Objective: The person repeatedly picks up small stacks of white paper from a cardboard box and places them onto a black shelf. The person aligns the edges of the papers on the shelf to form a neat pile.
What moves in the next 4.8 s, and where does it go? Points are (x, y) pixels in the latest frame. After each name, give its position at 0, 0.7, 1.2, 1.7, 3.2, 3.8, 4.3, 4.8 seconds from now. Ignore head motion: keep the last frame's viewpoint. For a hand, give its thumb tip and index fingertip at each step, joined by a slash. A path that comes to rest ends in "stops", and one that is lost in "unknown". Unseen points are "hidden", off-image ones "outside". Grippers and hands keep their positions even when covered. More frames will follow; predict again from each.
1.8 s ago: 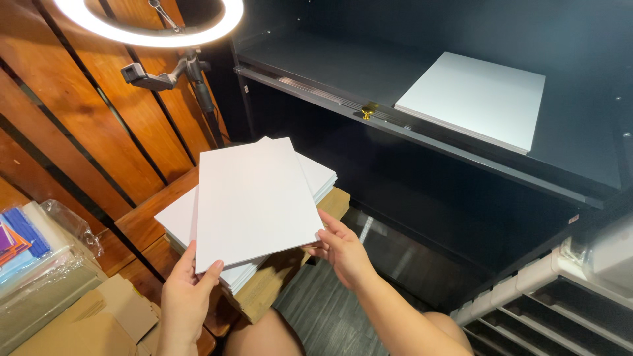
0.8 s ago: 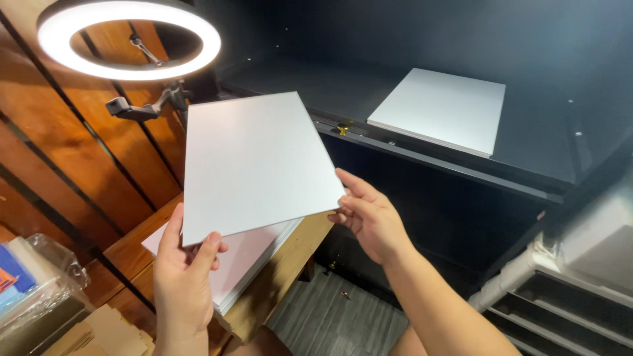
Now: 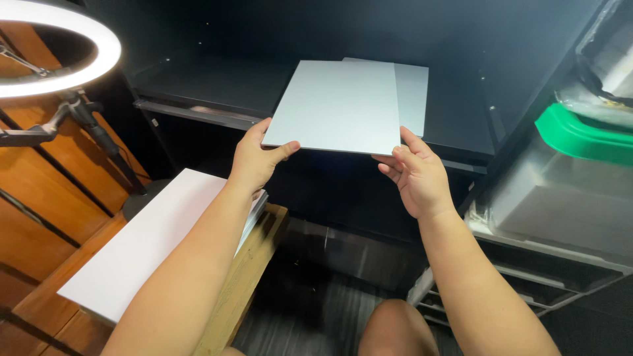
thin stack of white paper: (340, 103) (368, 104) (369, 99) (372, 95) (376, 93) (376, 99) stops
left hand: (303, 143)/(270, 120) (324, 134)/(294, 118) (314, 128)/(293, 118) (312, 119)/(302, 113) (315, 117)/(305, 114) (258, 236)/(256, 215) (74, 292)/(37, 291) (83, 296)/(42, 292)
right hand: (397, 152)/(401, 131) (414, 153)/(430, 136) (415, 150)/(432, 134) (418, 138)/(428, 129) (421, 134)/(427, 130) (349, 193)/(345, 186) (231, 276)/(225, 260) (208, 306)/(200, 278)

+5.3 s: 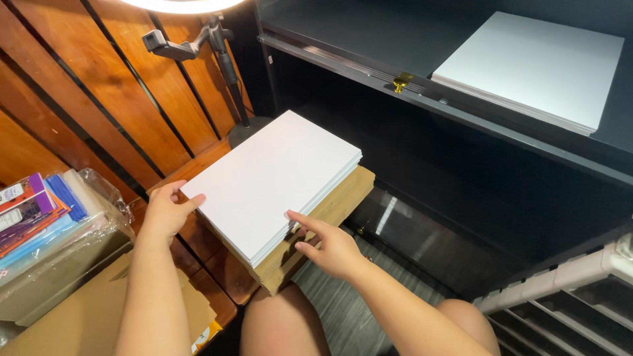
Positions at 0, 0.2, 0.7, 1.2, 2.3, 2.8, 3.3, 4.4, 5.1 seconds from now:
thin stack of white paper: (272, 180) (272, 180) (274, 181) (273, 180) (272, 180) (277, 180) (279, 179) (275, 162) (451, 53)
left hand: (205, 199)/(181, 185) (204, 199)/(180, 185) (199, 191)/(185, 181) (199, 191)/(185, 184) (212, 218)/(202, 227) (229, 242)/(222, 241) (235, 250)/(209, 226) (226, 240)/(206, 213) (365, 115)/(340, 90)
right hand: (301, 244)/(293, 210) (301, 247)/(292, 212) (294, 250)/(299, 219) (291, 253)/(294, 221) (310, 231)/(319, 200) (331, 207)/(331, 185) (329, 234)/(340, 190) (347, 208)/(342, 171) (524, 137)/(540, 101)

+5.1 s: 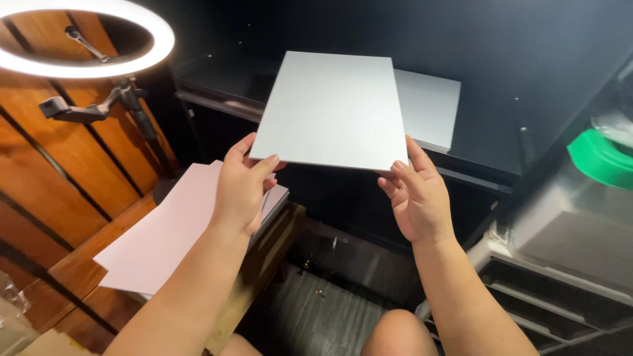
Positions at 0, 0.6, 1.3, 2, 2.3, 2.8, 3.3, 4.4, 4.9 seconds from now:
thin stack of white paper: (334, 105) (397, 112) (400, 116) (407, 105) (408, 102) (408, 101) (409, 100) (406, 108) (406, 108)
left hand: (274, 159)/(250, 139) (334, 137)/(319, 123) (329, 143)/(317, 123) (343, 129)/(340, 118) (345, 126)/(341, 116) (347, 123)/(343, 116) (347, 123)/(343, 116) (140, 271)/(121, 262) (132, 283)/(102, 276)
right hand: (396, 163)/(404, 135) (430, 166)/(446, 153) (438, 178)/(452, 160) (448, 157)/(453, 146) (449, 150)/(450, 141) (450, 147)/(451, 139) (448, 148)/(450, 141) (318, 236)/(317, 229) (247, 273)/(268, 238)

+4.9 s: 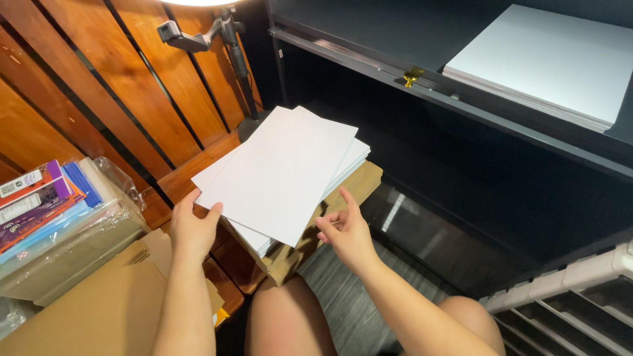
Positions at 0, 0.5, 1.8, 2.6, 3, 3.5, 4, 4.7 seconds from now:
left hand: (220, 206)/(198, 194) (220, 206)/(195, 196) (217, 208)/(195, 198) (229, 230)/(204, 215) (233, 239)/(209, 223) (223, 230)/(215, 228) (225, 230)/(213, 216) (225, 230)/(213, 213)
right hand: (319, 221)/(343, 191) (292, 228)/(331, 196) (293, 230)/(327, 195) (318, 212)/(326, 196) (325, 206)/(328, 199) (329, 207)/(326, 199) (334, 212)/(340, 194) (327, 223)/(330, 199)

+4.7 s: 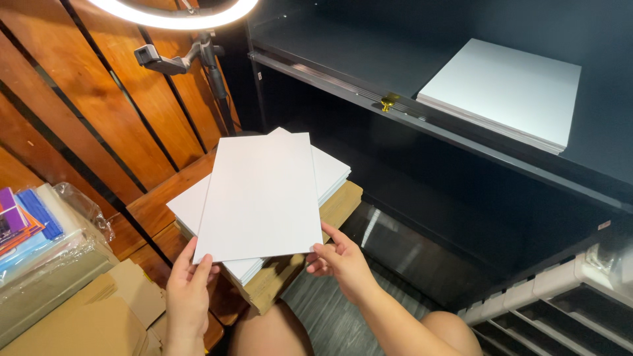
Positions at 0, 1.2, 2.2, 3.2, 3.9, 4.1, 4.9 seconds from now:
thin stack of white paper: (262, 194) (263, 192) (454, 77) (512, 95) (522, 83) stops
left hand: (207, 257)/(194, 240) (208, 255)/(196, 237) (369, 117)/(354, 104) (418, 110)/(419, 97) (431, 99)/(433, 95) stops
right hand: (314, 245)/(316, 220) (317, 236)/(317, 212) (520, 146)/(526, 120) (555, 165)/(580, 153) (569, 143)/(572, 140) stops

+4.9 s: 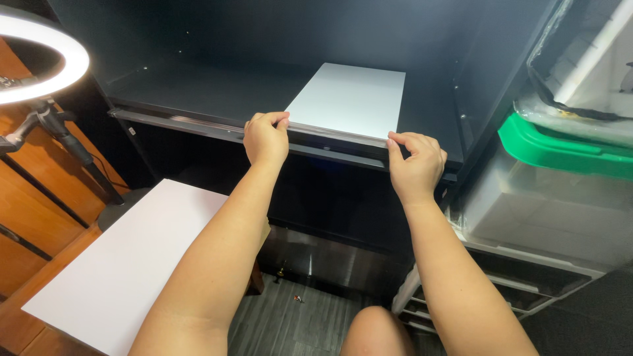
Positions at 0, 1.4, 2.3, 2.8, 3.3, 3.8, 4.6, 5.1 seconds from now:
left hand: (286, 122)/(287, 119) (269, 136)/(267, 126) (122, 314)/(121, 303) (128, 314)/(126, 295) (128, 314)/(125, 296) (133, 312)/(125, 296) (76, 290)/(63, 284) (50, 294)/(33, 290)
right hand: (390, 141)/(391, 138) (403, 140)/(408, 133) (221, 272)/(211, 266) (178, 312)/(171, 282) (193, 310)/(172, 286) (194, 311)/(173, 283) (184, 311)/(175, 286) (171, 322)/(175, 290)

